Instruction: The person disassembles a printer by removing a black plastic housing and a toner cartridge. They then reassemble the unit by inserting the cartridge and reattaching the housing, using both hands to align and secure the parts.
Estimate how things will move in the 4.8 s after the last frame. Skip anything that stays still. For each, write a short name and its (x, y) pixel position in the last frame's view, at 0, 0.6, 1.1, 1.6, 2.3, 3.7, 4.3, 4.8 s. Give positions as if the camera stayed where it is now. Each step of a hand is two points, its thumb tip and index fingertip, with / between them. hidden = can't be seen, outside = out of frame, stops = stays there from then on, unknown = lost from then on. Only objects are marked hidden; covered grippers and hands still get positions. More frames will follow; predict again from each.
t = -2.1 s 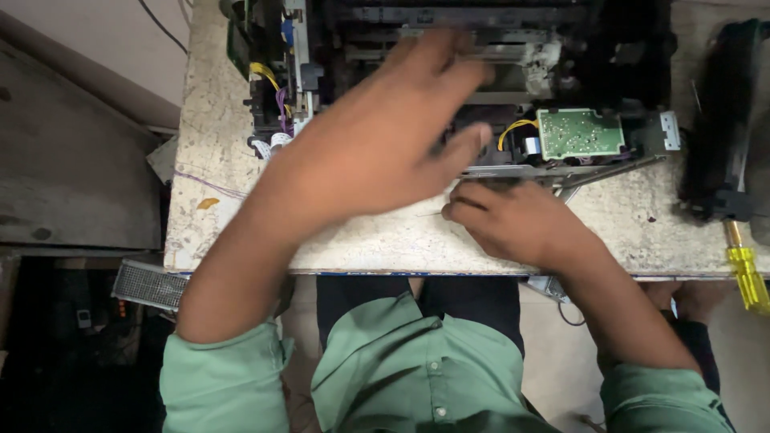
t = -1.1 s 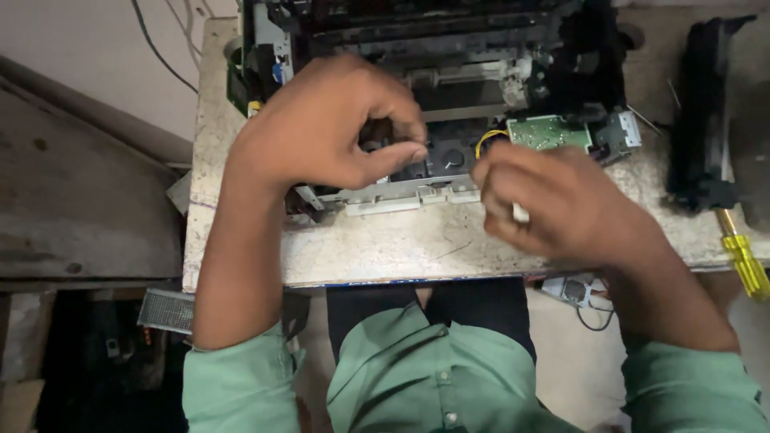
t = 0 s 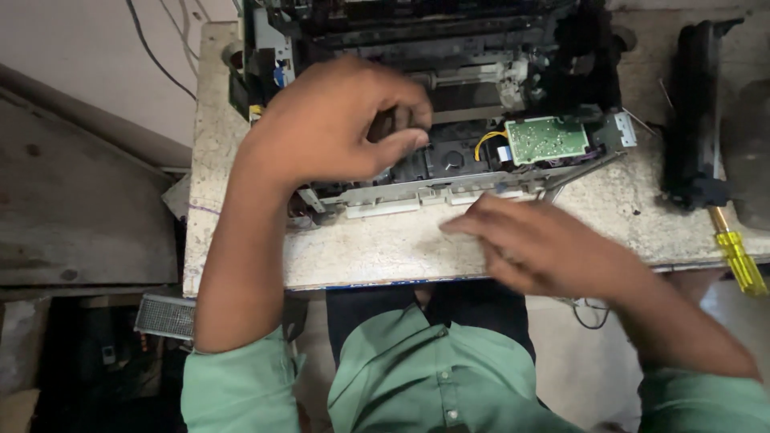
open printer chassis: (436, 90) (443, 85) (440, 87) (435, 76) (423, 80) stops
thin metal wire pin: hidden hidden hidden hidden (396, 75) (436, 183) (431, 194) (444, 184)
left hand: (416, 148)/(418, 124) (327, 26)/outside (313, 64)/outside (338, 30)/(325, 2) (379, 86)/(384, 79) (366, 122)/(381, 71) (359, 98)/(370, 45) (369, 110)/(372, 68)
right hand: (483, 256)/(449, 230) (532, 71)/(529, 61) (527, 58)/(534, 46) (504, 80)/(498, 67) (416, 87)/(408, 68) (485, 185)/(467, 168) (481, 195)/(447, 177) (482, 188)/(471, 164)

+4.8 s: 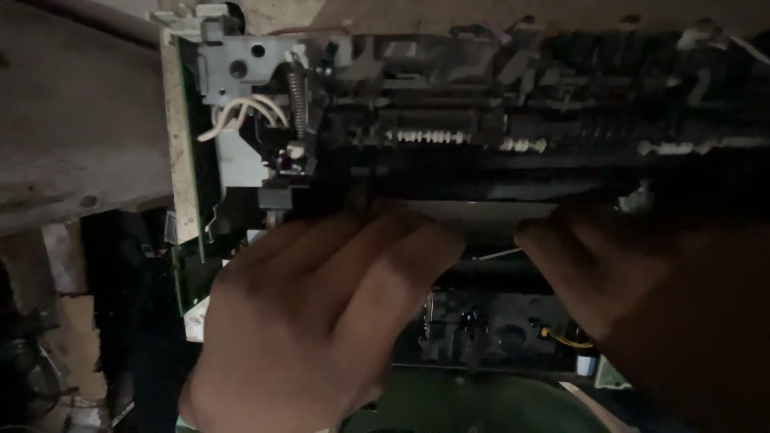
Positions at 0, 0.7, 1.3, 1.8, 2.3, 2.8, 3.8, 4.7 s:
open printer chassis: (505, 198) (505, 198) (505, 198) (505, 198) (505, 198) (530, 193) (556, 301) (580, 314)
thin metal wire pin: (498, 254) (489, 261) (464, 226) hidden hidden hidden hidden hidden
left hand: (408, 266)/(425, 225) (411, 253)/(428, 217) (359, 279)/(422, 221) (394, 290)/(422, 241) (365, 278)/(407, 228) (445, 335)/(418, 269) (398, 331)/(388, 322) (412, 365)/(400, 363)
right hand: (547, 283)/(544, 231) (545, 288)/(526, 233) (533, 239)/(501, 192) (578, 295)/(517, 244) (549, 255)/(539, 233) outside (670, 295)/(728, 300) (570, 390)/(531, 382)

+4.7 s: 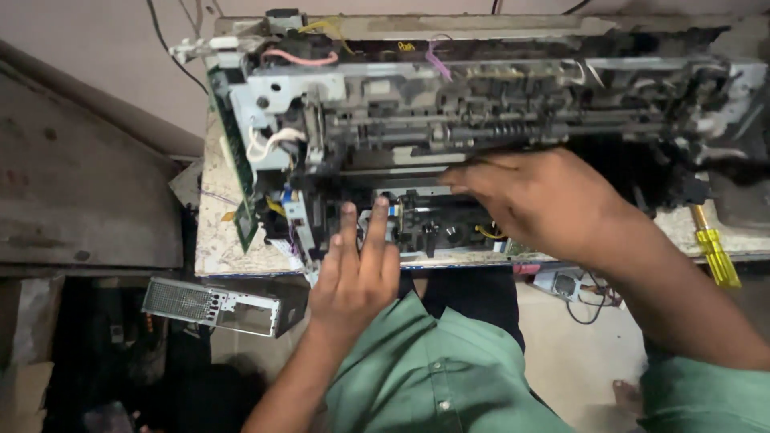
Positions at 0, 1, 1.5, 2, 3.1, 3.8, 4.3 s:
open printer chassis: (463, 138) (465, 150) (465, 139) (450, 146) (450, 141) (432, 141) (436, 134)
left hand: (381, 235)/(373, 255) (382, 244)/(376, 257) (378, 236)/(376, 253) (368, 234)/(372, 246) (371, 229)/(372, 246) (338, 251)/(322, 253) (333, 258)/(316, 262)
right hand: (480, 201)/(449, 184) (496, 194)/(485, 179) (476, 175)/(471, 165) (474, 181)/(472, 170) (456, 173)/(451, 164) (405, 164)/(411, 157) (416, 174)/(418, 165)

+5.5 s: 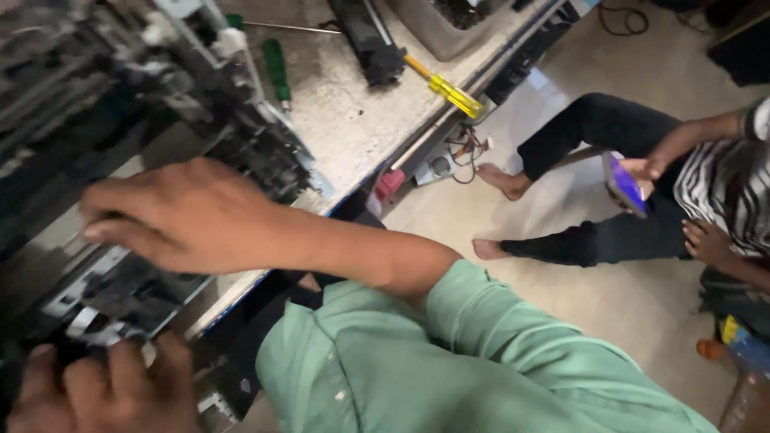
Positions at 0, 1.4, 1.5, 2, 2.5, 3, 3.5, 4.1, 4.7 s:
open printer chassis: (108, 138) (80, 153) (79, 156) (68, 159) (82, 146) (90, 148) (35, 167) (45, 156) (56, 158)
left hand: (146, 350)/(126, 362) (123, 323)/(127, 334) (124, 322)/(128, 332) (126, 314)/(127, 319) (124, 309)/(124, 314) (119, 310)/(129, 315) (197, 327)/(107, 378) (4, 347)/outside outside
right hand: (94, 238)/(98, 219) (99, 198)/(87, 194) (105, 197)/(91, 192) (131, 180)/(100, 156) (150, 135)/(128, 131) (155, 145)/(138, 138) (144, 163)/(127, 150) (157, 159)/(138, 153) (105, 200)/(86, 195)

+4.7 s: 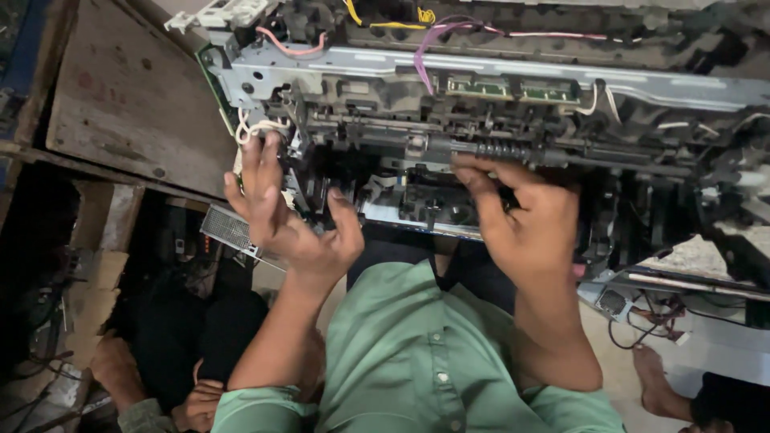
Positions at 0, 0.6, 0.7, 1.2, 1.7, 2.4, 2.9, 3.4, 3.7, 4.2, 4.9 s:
left hand: (324, 186)/(278, 185) (326, 185)/(288, 190) (326, 183)/(288, 191) (327, 185)/(293, 189) (333, 186)/(292, 192) (327, 186)/(293, 192) (326, 186)/(292, 194) (326, 189)/(295, 195) stops
right hand: (471, 171)/(466, 158) (463, 171)/(455, 156) (464, 170)/(455, 155) (467, 174)/(460, 163) (500, 176)/(509, 172) (504, 176)/(513, 161) (501, 181)/(523, 167) (485, 177)/(495, 160) (479, 174)/(493, 153) (478, 174)/(488, 155) (476, 178)/(483, 163)

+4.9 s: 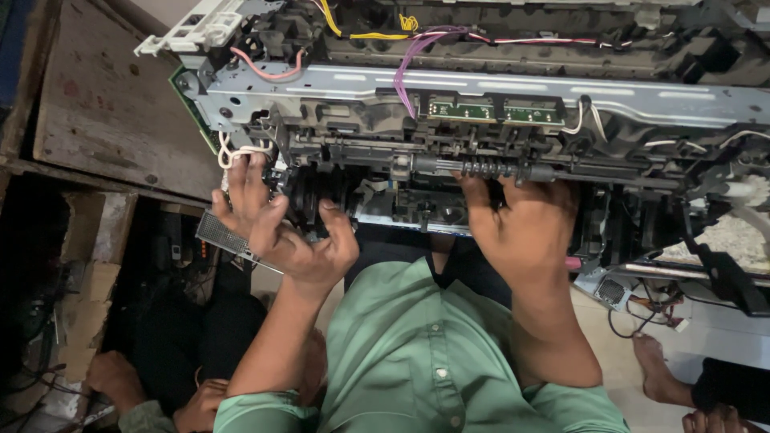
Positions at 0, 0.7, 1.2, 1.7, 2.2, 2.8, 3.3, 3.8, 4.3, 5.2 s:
thin metal wire pin: hidden hidden hidden hidden hidden (410, 181) (405, 185) (400, 189) (395, 193) hidden
left hand: (315, 196)/(288, 201) (315, 197)/(287, 201) (334, 221)/(315, 253) (358, 213)/(335, 221) (368, 204)/(369, 187) (377, 197)/(378, 184) (373, 190)/(369, 192) (378, 204)/(371, 202) (368, 206)/(369, 198) (364, 208)/(368, 204)
right hand: (467, 180)/(474, 165) (462, 179)/(462, 165) (451, 180)/(461, 169) (451, 185)/(443, 171) (448, 182)/(451, 168) (481, 183)/(476, 169) (502, 183)/(499, 168) (509, 197)/(500, 172) (454, 197)/(457, 178) (537, 184)/(543, 176)

